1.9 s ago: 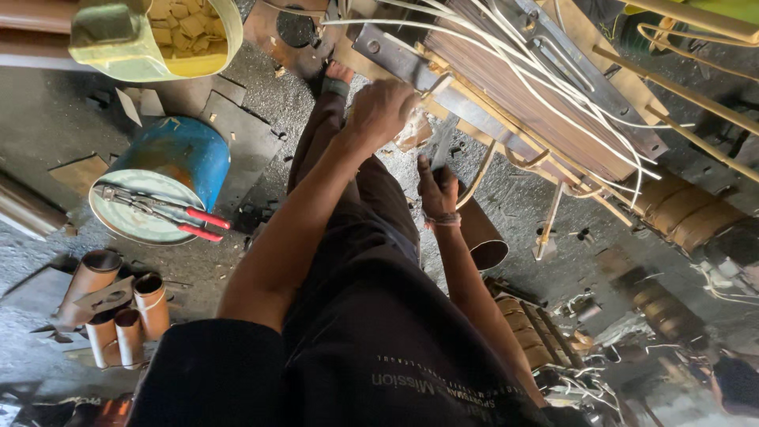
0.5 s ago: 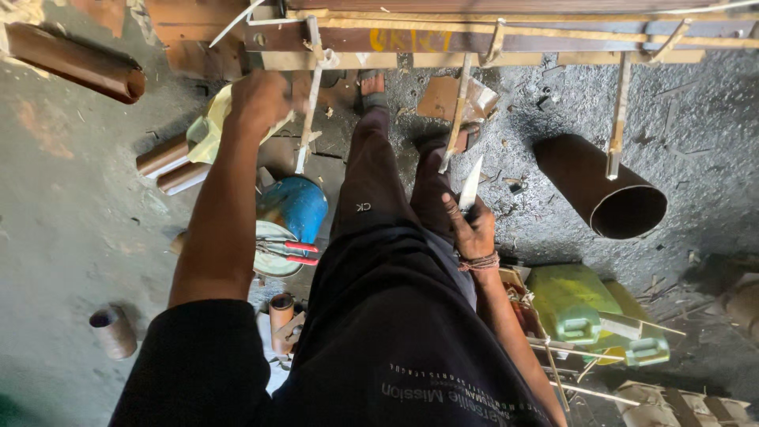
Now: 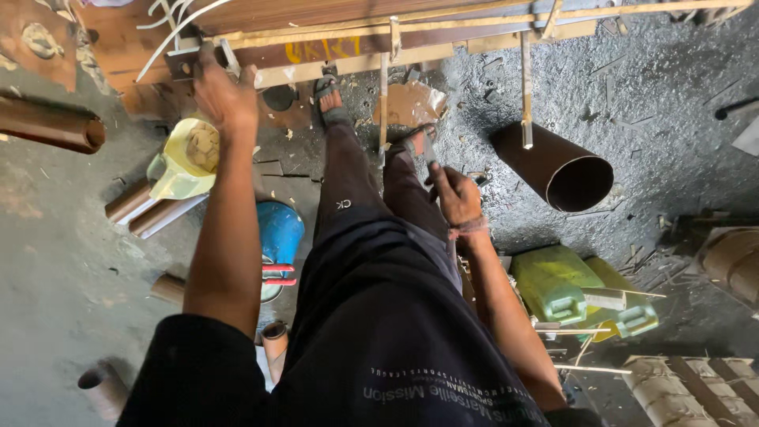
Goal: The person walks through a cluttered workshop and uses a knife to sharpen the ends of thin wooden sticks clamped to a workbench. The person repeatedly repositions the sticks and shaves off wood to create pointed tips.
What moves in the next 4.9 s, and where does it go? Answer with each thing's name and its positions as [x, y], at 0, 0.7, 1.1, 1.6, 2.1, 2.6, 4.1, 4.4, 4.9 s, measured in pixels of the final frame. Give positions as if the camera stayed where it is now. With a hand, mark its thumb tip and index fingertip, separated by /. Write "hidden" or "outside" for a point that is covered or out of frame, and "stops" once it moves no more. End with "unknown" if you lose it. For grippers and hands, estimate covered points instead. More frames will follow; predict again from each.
steel-bladed knife: [432, 170] [430, 57] [395, 67] [422, 64] [436, 47] outside outside [409, 64] [403, 93]
left hand: [249, 64]/[220, 46] [361, 103]/[362, 105] [362, 43]/[365, 36] [381, 79]/[383, 67] [386, 27]/[390, 21] outside outside/[404, 7] [389, 43]/[398, 60] [378, 61]/[385, 72]
right hand: [437, 166]/[431, 185] [420, 31]/[430, 67] [398, 63]/[404, 98] [413, 74]/[442, 60] [422, 34]/[462, 34] outside/[473, 23] [443, 48]/[420, 47] [419, 69]/[400, 78] [409, 98]/[390, 127]

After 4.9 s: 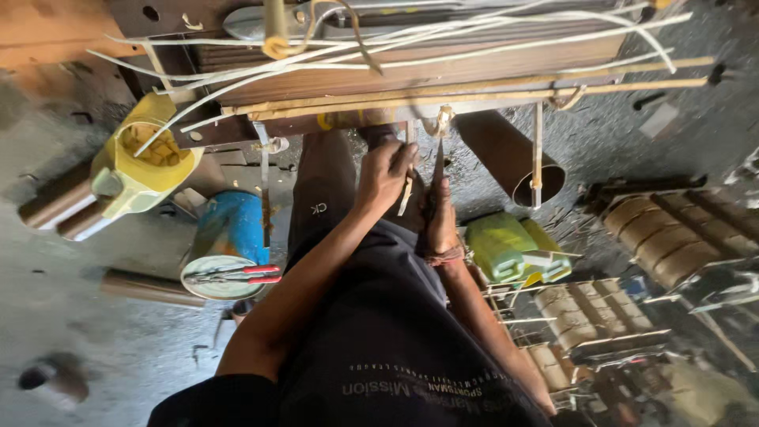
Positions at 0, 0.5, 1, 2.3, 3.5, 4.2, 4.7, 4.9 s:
steel-bladed knife: [438, 172] [466, 186] [463, 110] hidden [468, 141] [461, 130] [456, 123] [446, 114]
left hand: [418, 144]/[420, 149] [447, 101]/[450, 96] [395, 214]/[378, 214] [454, 108]/[446, 114] [427, 116]/[429, 110] [440, 127]/[433, 114] [445, 129]/[440, 108] [444, 126]/[442, 104]
right hand: [446, 181]/[423, 201] [466, 192]/[449, 204] [473, 116]/[471, 138] [489, 173]/[492, 192] [476, 145]/[501, 159] [457, 117]/[488, 101] [446, 130]/[469, 145] [440, 126]/[465, 142]

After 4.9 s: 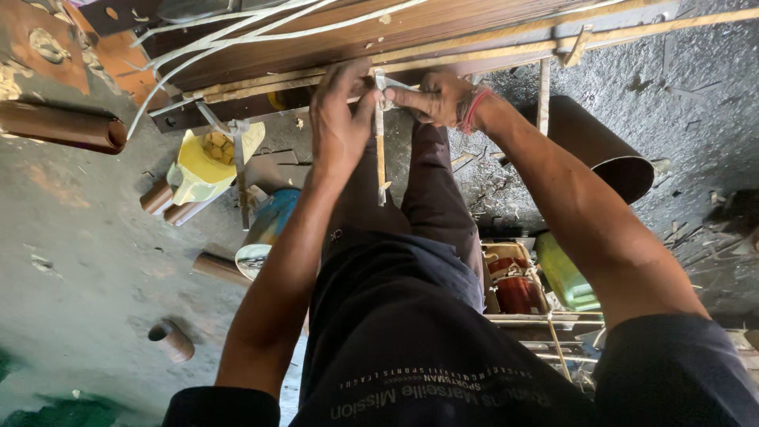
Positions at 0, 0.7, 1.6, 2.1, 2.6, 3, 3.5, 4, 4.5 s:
steel-bladed knife: [406, 88] hidden [410, 100] [420, 117] [402, 94] [473, 112] [437, 108] [417, 76] [421, 79]
left hand: [380, 97]/[372, 71] [408, 95]/[416, 87] [357, 72]/[387, 77] [363, 73]/[371, 75] [334, 134]/[338, 126] [385, 76]/[392, 70] [365, 86]/[365, 78] [388, 87]/[390, 79] [365, 73]/[370, 64]
right hand: [396, 101]/[439, 121] [421, 105]/[450, 97] [387, 113]/[435, 114] [421, 127]/[434, 144] [396, 88]/[436, 109] [448, 127]/[471, 150] [425, 118]/[452, 122] [405, 79]/[439, 75] [365, 65]/[403, 62]

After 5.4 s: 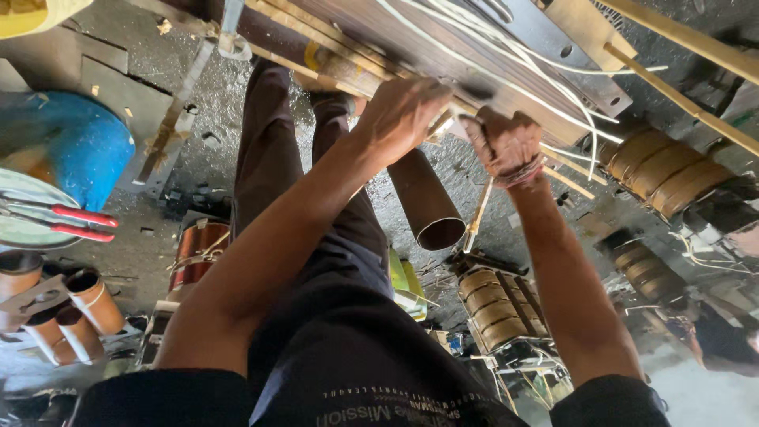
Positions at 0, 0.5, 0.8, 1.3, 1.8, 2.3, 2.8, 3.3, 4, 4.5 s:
steel-bladed knife: [465, 125] [536, 129] [473, 162] [483, 125] [464, 103] [436, 106] [369, 133] [434, 127] [440, 114] [452, 123]
left hand: [432, 97]/[436, 94] [447, 97]/[450, 99] [435, 100]/[432, 109] [363, 153]/[384, 121] [441, 90]/[441, 89] [516, 94]/[506, 93] [636, 82]/[641, 51] [510, 90]/[510, 74] [450, 80]/[449, 85] [466, 89]/[467, 96]
right hand: [461, 120]/[480, 127] [535, 140]/[511, 163] [474, 175]/[451, 195] [449, 126]/[454, 126] [428, 105]/[446, 120] [451, 118]/[418, 135] [399, 130]/[390, 150] [450, 131]/[428, 133] [449, 126]/[429, 130] [470, 130]/[439, 142]

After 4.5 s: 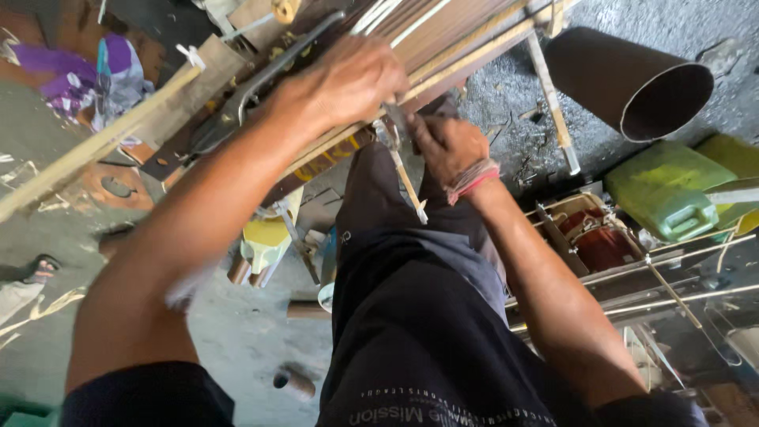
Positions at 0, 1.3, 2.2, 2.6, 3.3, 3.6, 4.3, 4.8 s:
steel-bladed knife: [400, 122] [485, 172] [490, 167] [491, 163] [485, 157] [485, 157] [490, 155] [496, 165]
left hand: [386, 89]/[392, 91] [380, 106]/[380, 110] [377, 118]/[376, 117] [388, 131]/[385, 133] [374, 124]/[374, 126] [381, 114]/[380, 117] [375, 128]/[369, 120] [462, 242]/[447, 236]
right hand: [410, 116]/[417, 136] [497, 172]/[492, 186] [505, 168]/[491, 179] [506, 165]/[491, 177] [498, 160]/[481, 177] [499, 160]/[482, 175] [503, 160]/[487, 178] [509, 168]/[495, 183]

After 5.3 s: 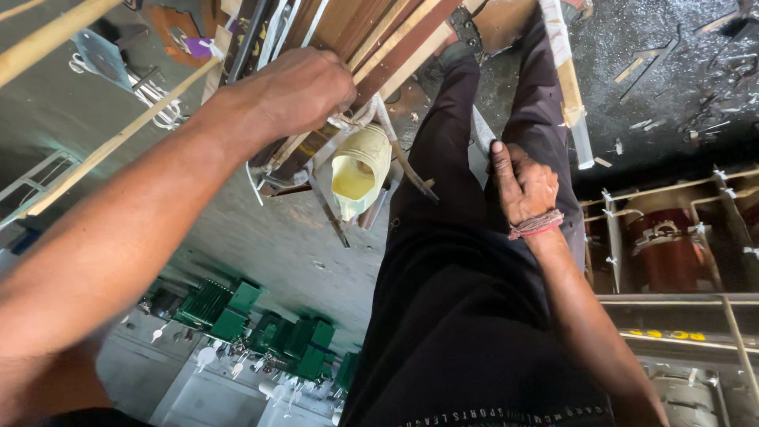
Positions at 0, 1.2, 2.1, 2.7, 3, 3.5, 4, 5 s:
steel-bladed knife: [489, 140] [543, 138] [389, 95] [366, 73] [416, 108] [363, 81] [405, 75] [385, 136]
left hand: [331, 101]/[335, 105] [450, 192]/[444, 183] [347, 117]/[338, 109] [355, 117]/[350, 108] [341, 120]/[338, 116] [398, 144]/[405, 152] [339, 108]/[327, 94] [343, 105]/[353, 93]
right hand: [499, 145]/[497, 164] [530, 149]/[529, 166] [362, 121]/[376, 117] [352, 114]/[362, 101] [400, 140]/[411, 129] [352, 107]/[362, 101] [392, 107]/[405, 96] [380, 142]/[402, 157]

